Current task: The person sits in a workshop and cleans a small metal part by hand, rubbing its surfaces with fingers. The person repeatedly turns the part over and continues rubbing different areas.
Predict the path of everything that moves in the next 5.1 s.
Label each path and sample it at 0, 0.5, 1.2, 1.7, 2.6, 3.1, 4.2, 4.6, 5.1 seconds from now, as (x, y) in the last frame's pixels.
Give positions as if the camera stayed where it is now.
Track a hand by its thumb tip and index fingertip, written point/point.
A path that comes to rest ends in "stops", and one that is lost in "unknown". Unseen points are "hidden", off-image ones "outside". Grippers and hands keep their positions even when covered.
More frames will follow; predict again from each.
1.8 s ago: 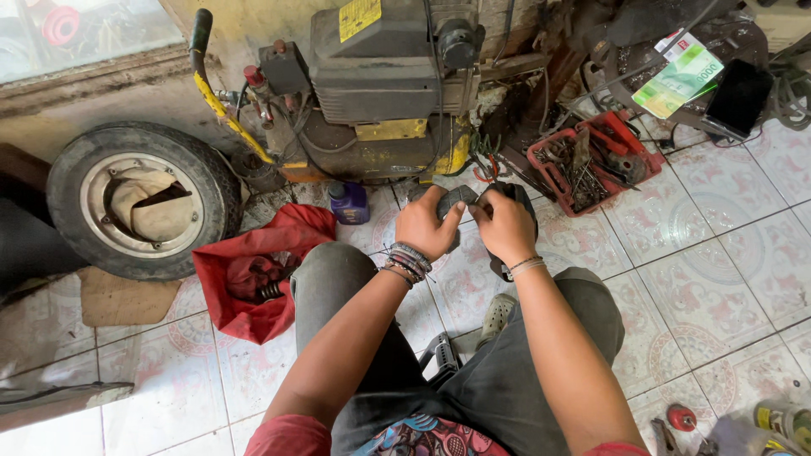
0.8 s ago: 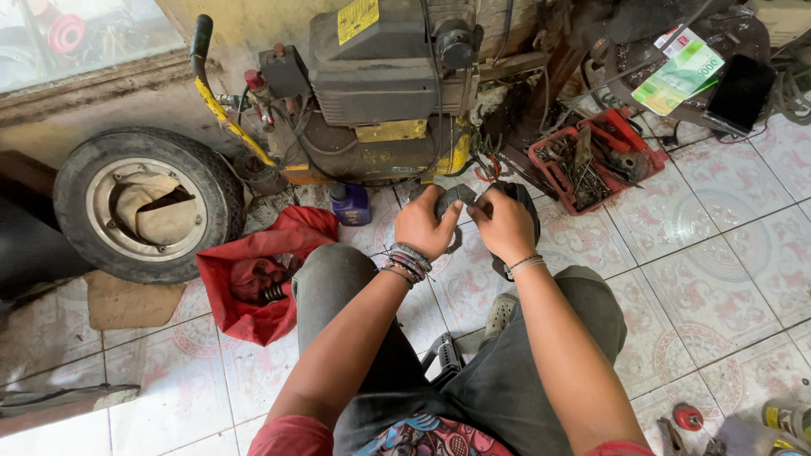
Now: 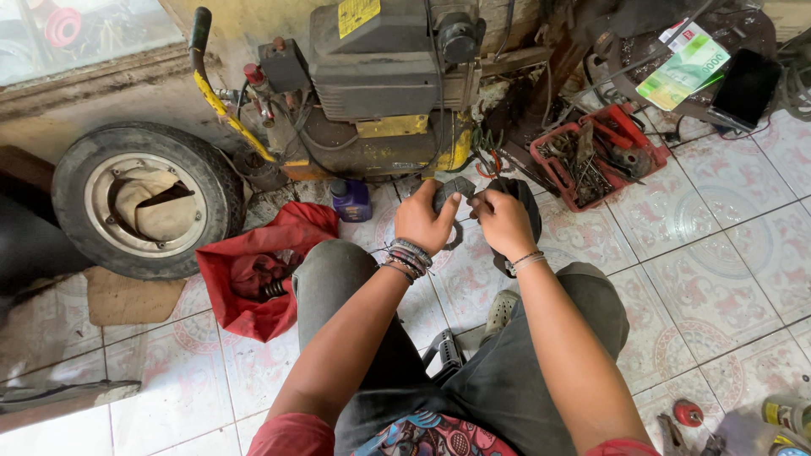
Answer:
right hand: (473, 210)/(472, 214) (471, 212)/(484, 204) (477, 210)/(485, 201) (476, 207)/(478, 213) (472, 207)/(477, 207) (474, 202)/(482, 199) (481, 213)/(484, 221) (473, 219)/(480, 212) (485, 193)/(488, 195)

